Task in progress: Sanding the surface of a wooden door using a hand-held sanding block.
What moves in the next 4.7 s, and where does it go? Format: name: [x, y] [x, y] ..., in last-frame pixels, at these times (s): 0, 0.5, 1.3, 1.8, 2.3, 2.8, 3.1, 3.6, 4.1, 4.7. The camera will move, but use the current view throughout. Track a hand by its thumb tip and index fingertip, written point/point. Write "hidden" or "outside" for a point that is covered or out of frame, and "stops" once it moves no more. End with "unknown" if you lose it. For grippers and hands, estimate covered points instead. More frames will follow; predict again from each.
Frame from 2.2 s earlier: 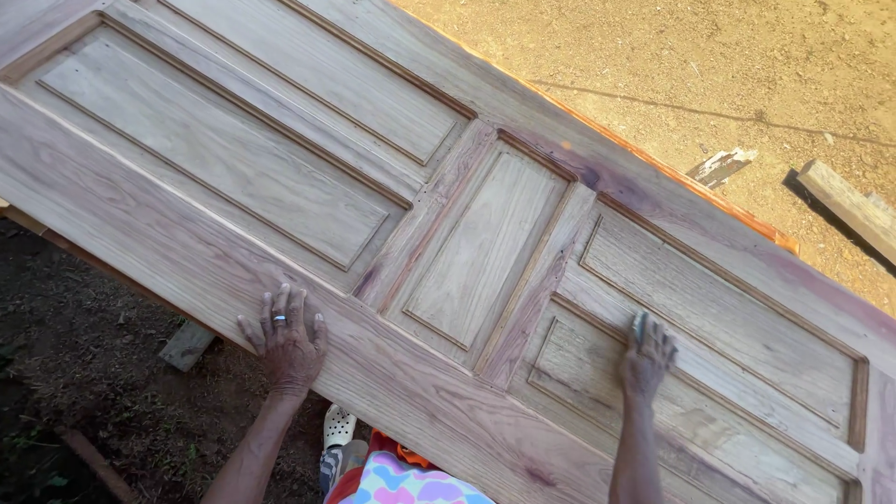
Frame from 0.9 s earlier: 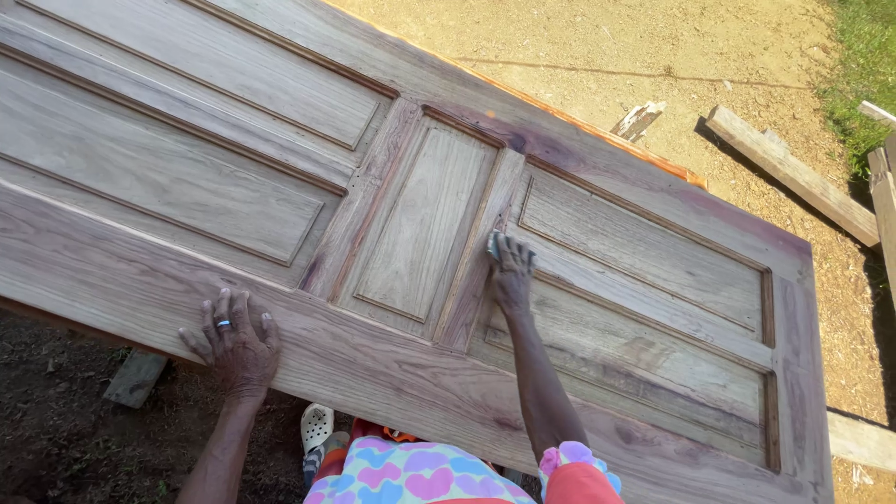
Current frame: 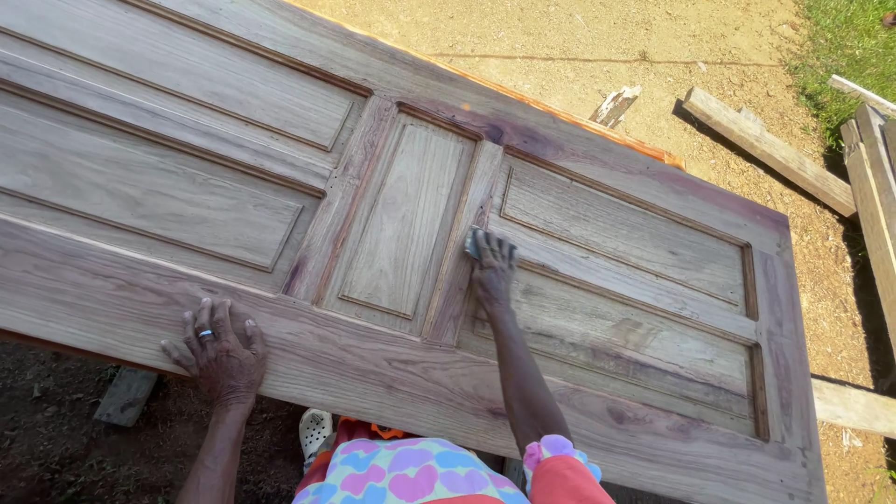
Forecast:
dark sanding block: [484, 246] [525, 288] [550, 287] [527, 271] [606, 291] [496, 271] [601, 300] [491, 295] [624, 320] [537, 339]
left hand: [250, 323]/[224, 302] [247, 318]/[223, 301] [244, 316]/[223, 301] [239, 313]/[215, 293] [244, 312]/[219, 289] [247, 313]/[224, 290] [248, 312]/[228, 289] [244, 326]/[228, 304] [246, 333]/[229, 312] [265, 310]/[241, 289]
right hand: [475, 255]/[480, 230] [527, 303]/[520, 272] [546, 299]/[541, 270] [521, 281]/[520, 260] [597, 300]/[596, 283] [488, 289]/[489, 265] [590, 307]/[592, 289] [483, 304]/[485, 279] [609, 324]/[613, 306] [532, 345]/[525, 324]

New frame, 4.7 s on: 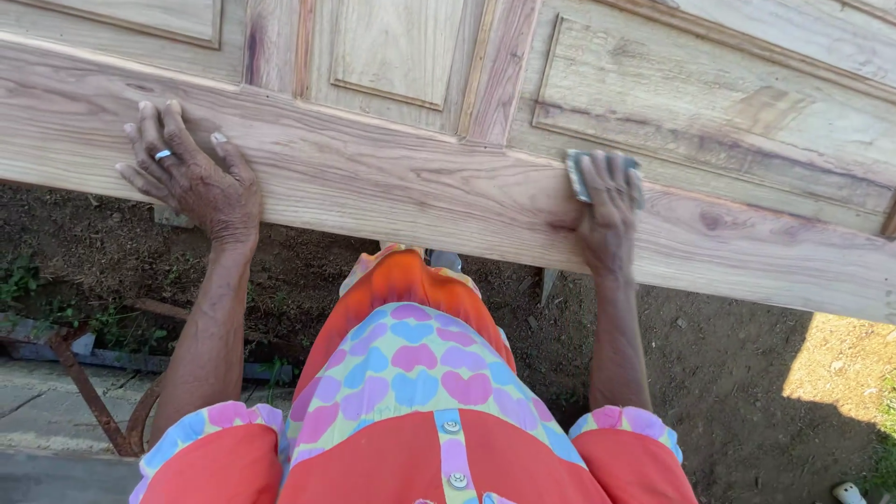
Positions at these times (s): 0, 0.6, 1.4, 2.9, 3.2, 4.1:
dark sanding block: [602, 178] [515, 171] [562, 191] [617, 219] [676, 221] [681, 245]
left hand: [215, 134]/[168, 102] [211, 132]/[160, 99] [122, 103]/[50, 78] [113, 86]/[62, 58] [101, 76]/[46, 53] [107, 70]/[53, 42]
right hand: [593, 184]/[590, 155] [496, 176]/[514, 144] [524, 185]/[541, 160] [590, 218]/[599, 186] [651, 203]/[672, 185] [653, 224]/[675, 211]

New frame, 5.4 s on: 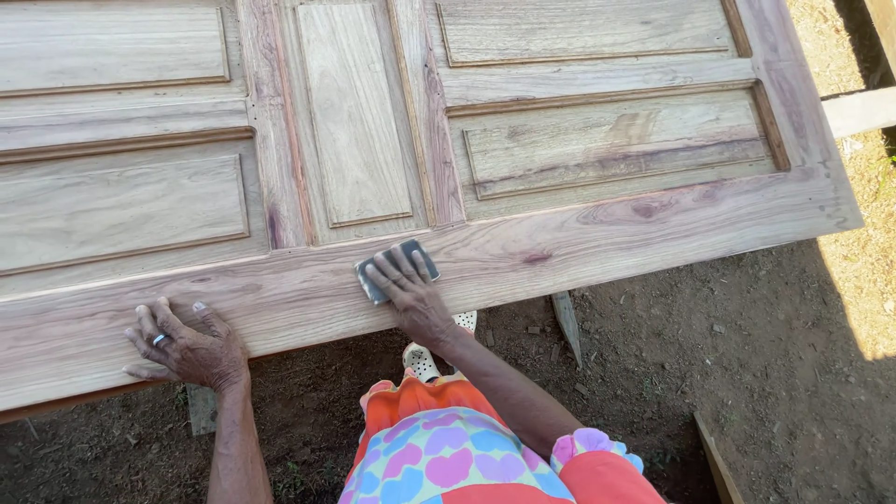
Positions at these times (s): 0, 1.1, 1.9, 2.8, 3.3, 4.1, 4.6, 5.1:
dark sanding block: [396, 272] [424, 266] [458, 247] [434, 10] [433, 73] [424, 61] [450, 213] [263, 236]
right hand: [400, 289]/[378, 263] [428, 283]/[402, 261] [449, 266]/[437, 234] [423, 21]/outside [428, 92]/[411, 58] [417, 73]/[402, 49] [441, 230]/[426, 201] [275, 257]/[229, 245]

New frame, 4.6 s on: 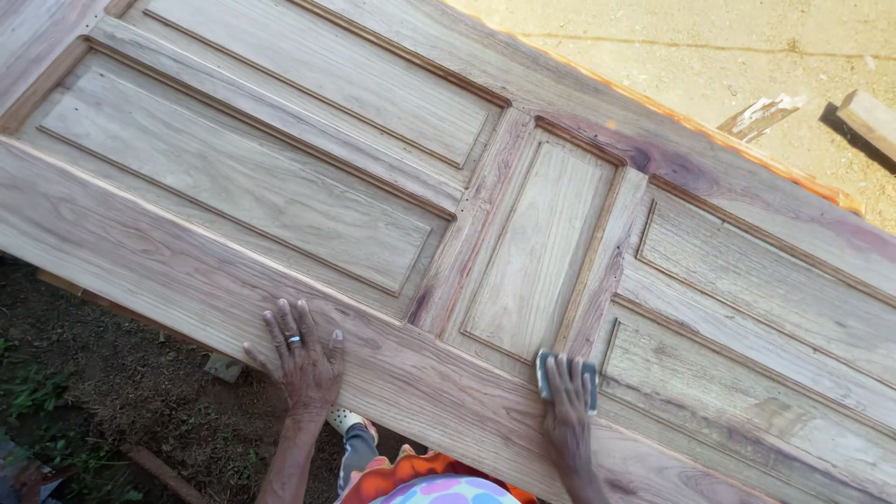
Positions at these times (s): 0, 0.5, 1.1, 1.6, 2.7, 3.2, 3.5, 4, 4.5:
dark sanding block: [567, 381] [401, 304] [397, 264] [181, 223] [165, 249] outside [21, 173] [95, 193] [31, 172]
left hand: [339, 334]/[299, 303] [271, 324]/[243, 277] [203, 450]/[188, 461] [192, 444]/[185, 451] [152, 475]/[152, 490] [82, 417]/[93, 423] outside outside outside
right hand: [548, 389]/[552, 357] [397, 324]/[372, 297] [390, 281]/[378, 248] [180, 245]/[150, 216] [164, 268]/[137, 231] outside [31, 198]/outside [96, 215]/[73, 179] [28, 192]/[13, 154]

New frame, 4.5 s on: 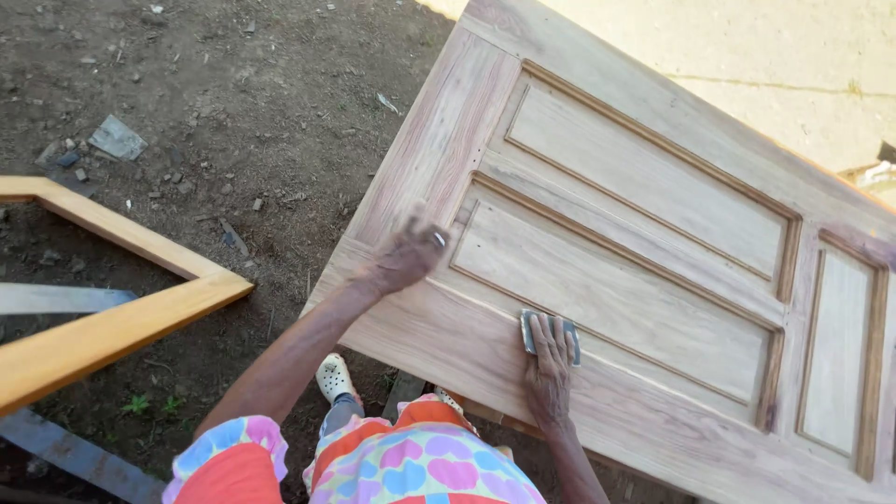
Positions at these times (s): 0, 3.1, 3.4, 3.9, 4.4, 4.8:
dark sanding block: [550, 337] [478, 29] outside outside [512, 6] [508, 5]
left hand: [425, 248]/[424, 242] outside outside outside [491, 12]/[521, 3] [492, 12]/[525, 6]
right hand: [531, 348]/[531, 318] [466, 25]/[486, 16] outside outside [493, 83]/[516, 87] [444, 143]/[455, 170]

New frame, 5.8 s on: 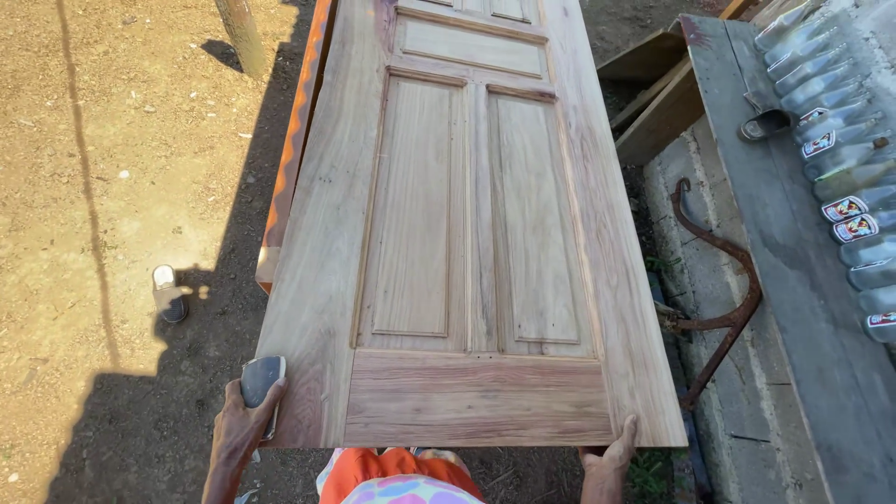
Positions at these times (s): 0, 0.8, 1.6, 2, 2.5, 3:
dark sanding block: [263, 388] [258, 396] [347, 368] [343, 269] [353, 195] [298, 346]
paneled wooden door: [475, 74] [450, 69] [459, 40] stops
left hand: [282, 384]/[246, 386] [278, 389]/[232, 394] [365, 372]/[332, 341] [362, 273]/[336, 244] [370, 198]/[348, 171] [314, 354]/[287, 318]
right hand: [641, 418]/[636, 424] [623, 401]/[604, 396] [628, 379]/[644, 388] [619, 391]/[650, 418] [620, 395]/[639, 404] [630, 302]/[643, 310]

